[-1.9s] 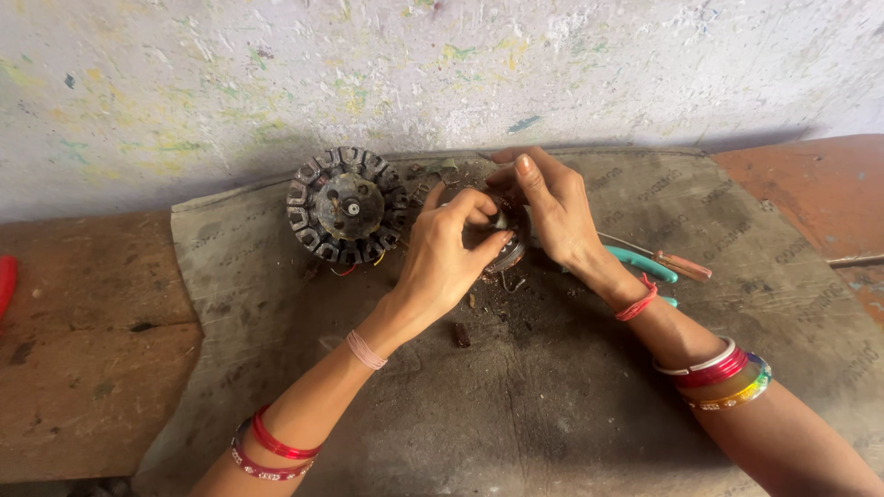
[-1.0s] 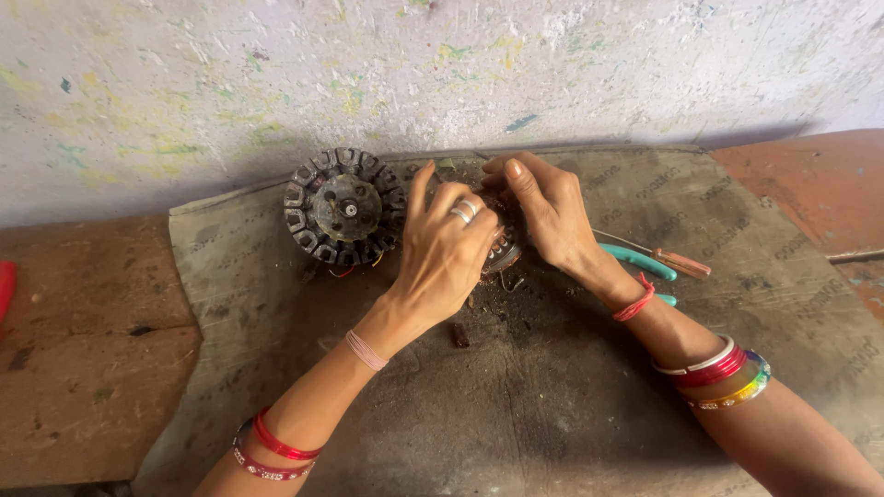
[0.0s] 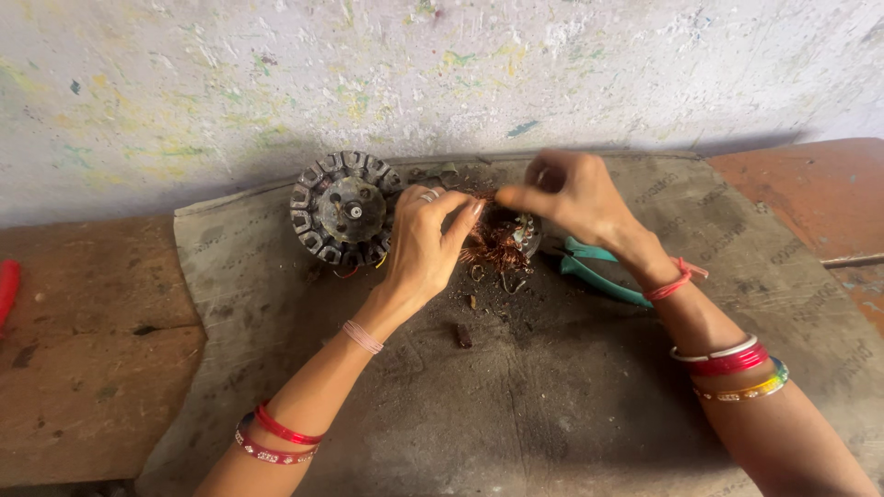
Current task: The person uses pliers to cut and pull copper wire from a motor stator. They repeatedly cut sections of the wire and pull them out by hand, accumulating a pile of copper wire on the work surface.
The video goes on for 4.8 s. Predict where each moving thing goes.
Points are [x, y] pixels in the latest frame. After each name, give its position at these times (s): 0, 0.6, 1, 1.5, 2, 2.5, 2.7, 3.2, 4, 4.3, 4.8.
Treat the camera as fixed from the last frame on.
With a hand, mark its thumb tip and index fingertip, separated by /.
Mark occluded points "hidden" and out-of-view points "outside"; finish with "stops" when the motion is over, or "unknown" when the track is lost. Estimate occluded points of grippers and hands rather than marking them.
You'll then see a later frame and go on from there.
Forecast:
small motor stator with copper windings: [500, 232] [494, 223] [487, 225] [480, 235] [471, 238] [474, 247] [476, 232] [476, 227] stops
left hand: [480, 207]/[476, 212] [473, 209]/[466, 225] [466, 203]/[453, 169] [479, 209]/[456, 166] [452, 182]/[452, 173] [463, 210]/[465, 203] [483, 225]/[474, 188] [487, 225]/[461, 182] [461, 189]/[459, 187] [470, 202]/[464, 180] [466, 201]/[466, 184]
right hand: [509, 195]/[539, 199] [533, 169]/[532, 174] [501, 213]/[509, 202] [487, 231]/[493, 193] [478, 229]/[495, 192] [475, 252]/[484, 215] [488, 229]/[497, 208] [489, 224]/[502, 203] [482, 228]/[501, 199] [484, 232]/[491, 198] [486, 230]/[505, 201]

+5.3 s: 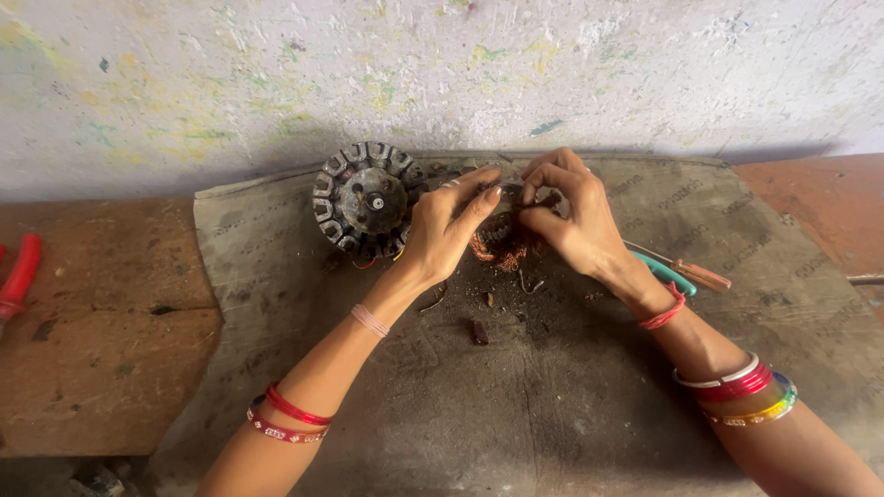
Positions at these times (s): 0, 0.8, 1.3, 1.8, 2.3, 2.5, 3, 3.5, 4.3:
small motor stator with copper windings: [504, 224] [509, 225] [506, 229] [514, 221] [461, 201] [480, 204] [506, 221] stops
left hand: [492, 195]/[492, 177] [500, 202]/[507, 181] [497, 194]/[510, 187] [499, 247]/[509, 176] [462, 225]/[464, 160] [470, 229]/[481, 158] [482, 251]/[495, 176] [483, 250]/[494, 176] [486, 218]/[499, 188]
right hand: [529, 214]/[535, 203] [523, 199]/[527, 209] [571, 145]/[557, 157] [526, 187]/[539, 191] [483, 167]/[490, 171] [499, 178]/[506, 181] [604, 281]/[598, 272] [505, 282]/[507, 270] [519, 301]/[527, 271]

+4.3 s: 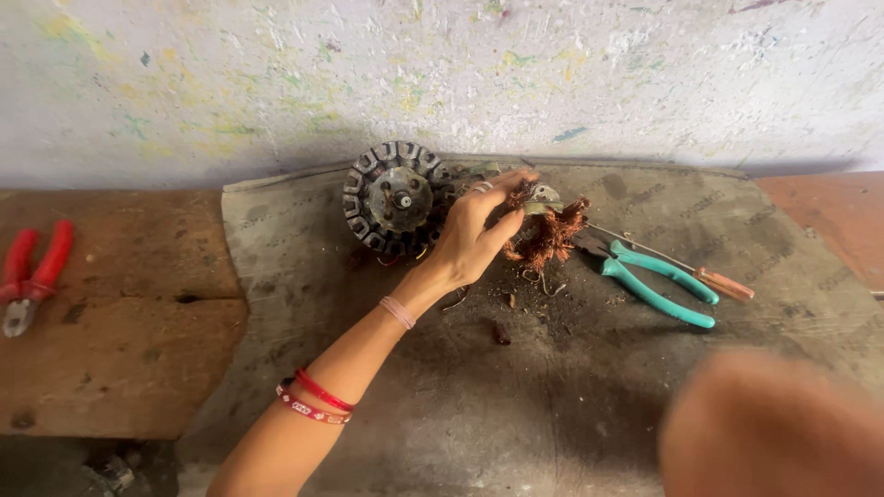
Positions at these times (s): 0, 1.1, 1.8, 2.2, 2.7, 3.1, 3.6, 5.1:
left hand: [522, 213]/[533, 184] [527, 212]/[531, 181] [543, 221]/[532, 187] [547, 216]/[537, 190] [548, 215]/[543, 195] [536, 205]/[532, 188] [508, 211]/[519, 180] [551, 253]/[538, 182]
right hand: [574, 289]/[579, 261] [550, 214]/[556, 194] [555, 214]/[559, 214] [555, 209]/[559, 223] [545, 227]/[559, 232] [564, 247]/[581, 260] [582, 198]/[588, 188] [585, 179]/[571, 171]

